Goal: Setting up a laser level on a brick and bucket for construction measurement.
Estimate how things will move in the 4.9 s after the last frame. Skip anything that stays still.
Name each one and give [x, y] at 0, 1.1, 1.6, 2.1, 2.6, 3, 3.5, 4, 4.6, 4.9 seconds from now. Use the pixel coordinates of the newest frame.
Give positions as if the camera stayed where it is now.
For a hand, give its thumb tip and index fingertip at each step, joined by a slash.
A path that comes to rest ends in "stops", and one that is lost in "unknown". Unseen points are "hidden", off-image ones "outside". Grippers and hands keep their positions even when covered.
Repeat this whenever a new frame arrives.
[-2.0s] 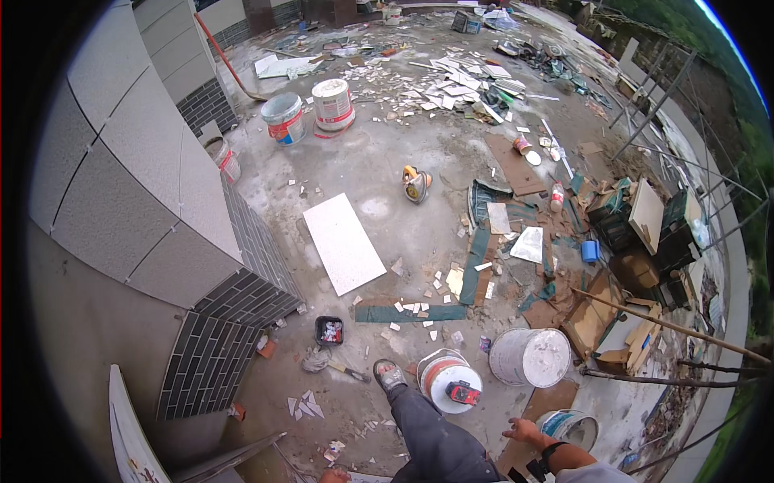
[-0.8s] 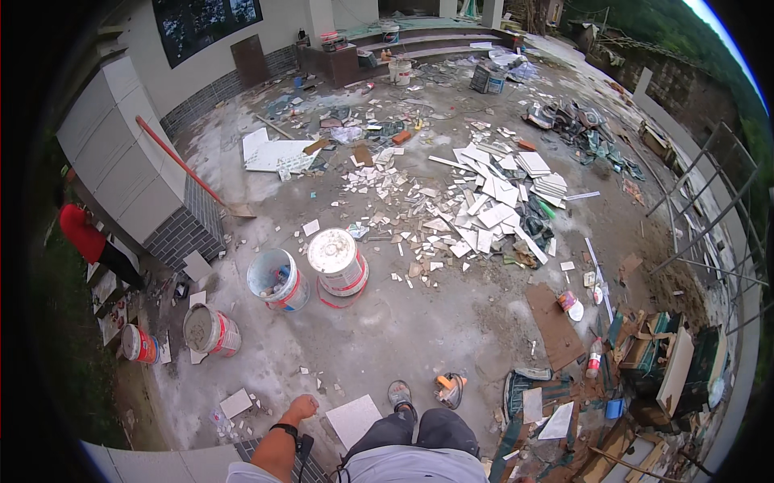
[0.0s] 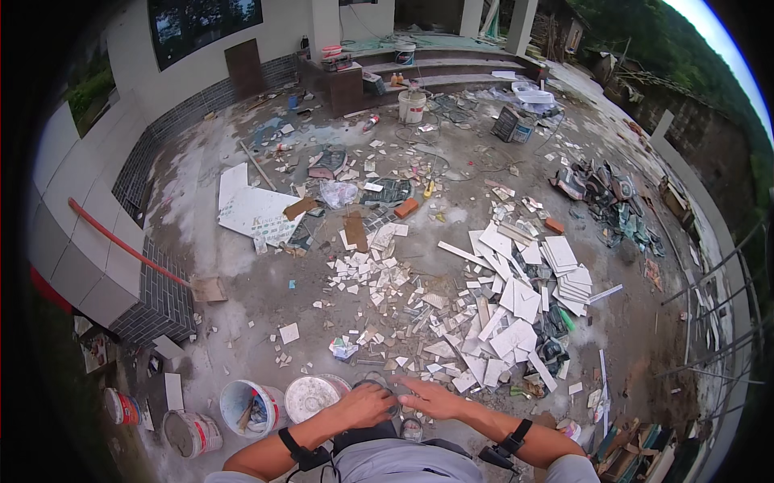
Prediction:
left hand: [386, 415]/[391, 400] [397, 121]/[404, 119] [394, 95]/[398, 96] [354, 72]/[352, 75] [323, 64]/[322, 66] [332, 63]/[329, 70] [328, 54]/[325, 58] stops
right hand: [404, 400]/[398, 383] [388, 98]/[381, 107] [384, 76]/[382, 85] [360, 54]/[358, 59] [357, 58]/[357, 61] [360, 57]/[362, 61] [357, 50]/[359, 51] [343, 65]/[344, 65] [344, 55]/[346, 55] [352, 45]/[353, 48]

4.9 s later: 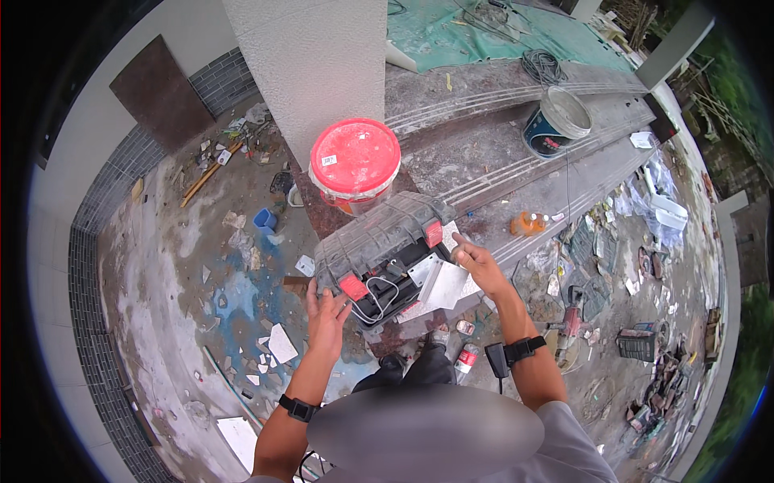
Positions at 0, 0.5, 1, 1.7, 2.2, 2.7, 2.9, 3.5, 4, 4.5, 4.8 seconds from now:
gray plastic tool case with red latches: [386, 260] [392, 266] [411, 270] stops
small silver metal lifting platform: [443, 283] [450, 312] [462, 345] [479, 397] [468, 465] outside outside outside outside outside outside
left hand: [327, 291]/[317, 281] [368, 330]/[348, 319] [369, 328]/[342, 318] [469, 399]/[469, 376] [469, 463]/[475, 448] outside outside outside outside outside outside
right hand: [455, 256]/[453, 264] [455, 288]/[454, 294] [455, 295]/[454, 297] [510, 399]/[501, 397] [484, 482]/[488, 476] outside outside outside outside outside outside

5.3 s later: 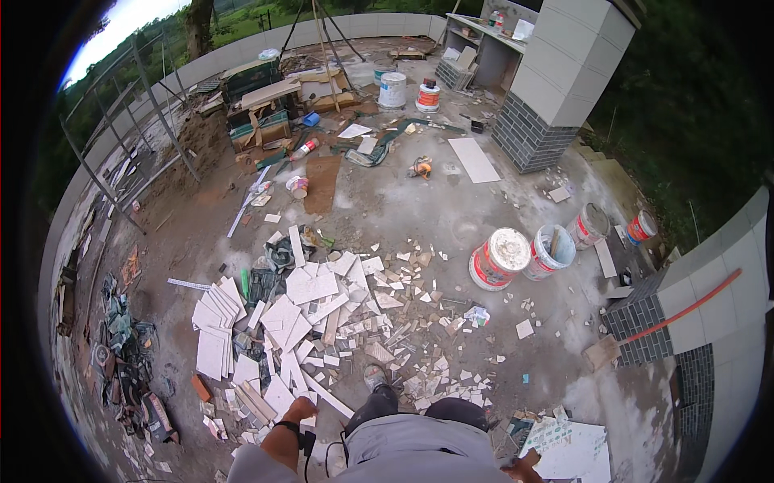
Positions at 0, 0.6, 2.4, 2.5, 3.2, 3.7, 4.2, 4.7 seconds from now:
small silver metal lifting platform: hidden hidden hidden hidden [511, 328] [500, 301] [473, 246] [462, 217]
red clay brick: hidden hidden [390, 471] [392, 474] [376, 477] [341, 379] [317, 270] [312, 179]
left hand: [319, 411]/[314, 408] [331, 373]/[331, 374] [399, 465]/[401, 476] [399, 470]/[403, 477] [359, 479]/[337, 472] [323, 402]/[308, 388] [318, 282]/[311, 276] [311, 185]/[309, 184]
right hand: [500, 465]/[507, 460] [512, 321]/[513, 314] [438, 268]/[433, 255] [440, 268]/[435, 255] [513, 330]/[515, 315] [503, 299]/[505, 291] [474, 243]/[481, 239] [463, 211]/[473, 220]

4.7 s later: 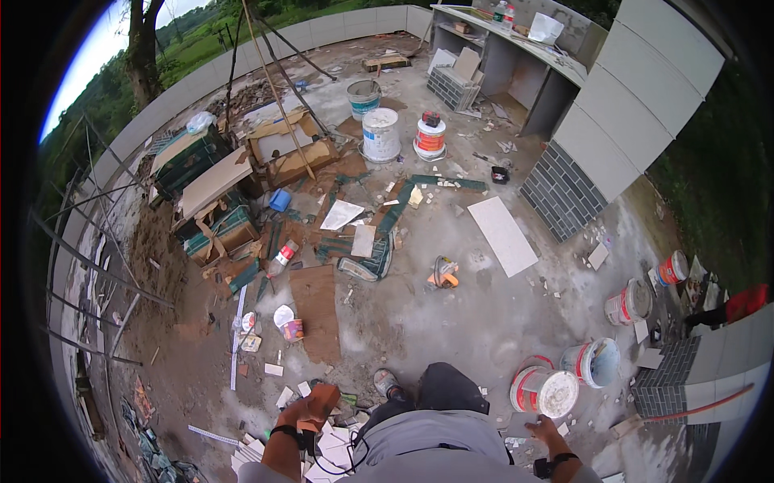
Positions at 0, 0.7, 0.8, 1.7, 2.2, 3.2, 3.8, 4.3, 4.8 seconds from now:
small silver metal lifting platform: [521, 426] [467, 206] [467, 197] [422, 187] [421, 145] hidden [362, 143] [384, 145] [423, 129]
red clay brick: [319, 405] hidden hidden [341, 104] [367, 98] [382, 113] [383, 114] [387, 112] [409, 83]
left hand: [324, 422]/[315, 399] [325, 266]/[326, 254] [325, 256]/[327, 245] [331, 122]/[339, 116] [355, 113]/[366, 108] [371, 126]/[385, 119] [368, 127]/[382, 120] [370, 124]/[386, 120] [389, 91]/[406, 90]
right hand: [524, 426]/[533, 423] [470, 211]/[479, 209] [470, 198]/[478, 197] [418, 186]/[430, 194] [421, 140]/[430, 151] [382, 163]/[393, 174] [362, 138]/[367, 146] [383, 141]/[392, 149] [421, 128]/[434, 135]

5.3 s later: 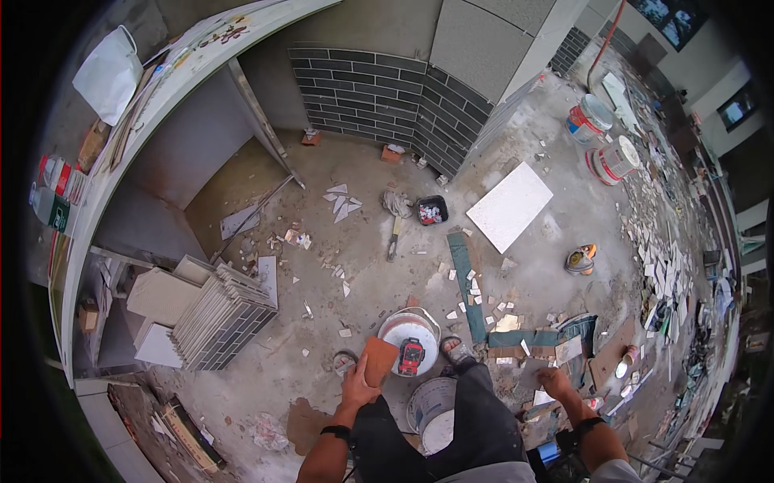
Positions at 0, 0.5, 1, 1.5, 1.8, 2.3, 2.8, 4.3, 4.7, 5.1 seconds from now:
small silver metal lifting platform: [533, 374] [473, 363] [444, 354] [459, 361] [482, 377] [451, 362] [453, 358] [441, 425] stops
red clay brick: [377, 361] [353, 342] [349, 349] [385, 344] [412, 344] [417, 349] stops
red and black laser level: [410, 356] [410, 356] [418, 348] [434, 356] [458, 373] [426, 359] stops
left hand: [381, 388]/[365, 350] [350, 370]/[345, 332] [348, 373]/[340, 340] [385, 368]/[379, 335] [412, 368]/[406, 338] [388, 375]/[381, 357] [341, 380]/[341, 370] [402, 350]/[410, 341] [404, 356]/[408, 348] [406, 355]/[410, 347]
right hand: [539, 380]/[536, 376] [446, 379]/[469, 372] [406, 356]/[433, 356] [426, 366]/[452, 364] [449, 385]/[474, 380] [420, 373]/[444, 366] [418, 362]/[442, 363] [410, 372]/[437, 368] stops

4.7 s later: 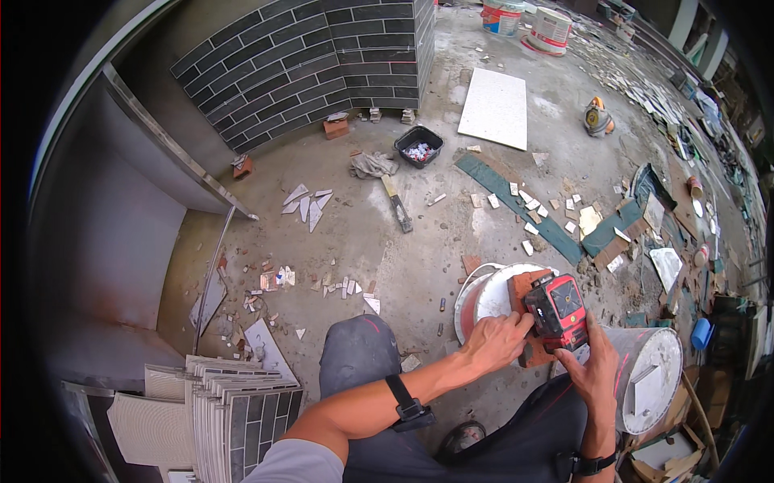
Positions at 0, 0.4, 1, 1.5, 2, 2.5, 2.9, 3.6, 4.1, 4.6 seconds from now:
small silver metal lifting platform: [647, 391] [647, 391] [647, 391] [649, 387] [622, 419] [583, 412] [487, 364] [478, 351] [475, 358] [471, 345]
left hand: [521, 342]/[519, 325] [522, 339]/[522, 321] [508, 320]/[507, 303] [526, 313]/[524, 268] [559, 374]/[572, 351] [575, 440]/[595, 364] [478, 362]/[481, 309] [461, 370]/[462, 299] [480, 377]/[464, 303] [467, 349]/[454, 296]
right hand: [558, 354]/[593, 312] [559, 351]/[593, 311] [569, 361]/[609, 315] [631, 401]/[664, 380] [642, 384]/[654, 379] [636, 362]/[625, 366] [514, 388]/[523, 372] [503, 379]/[506, 368] [502, 364]/[477, 391] [512, 363]/[486, 375]

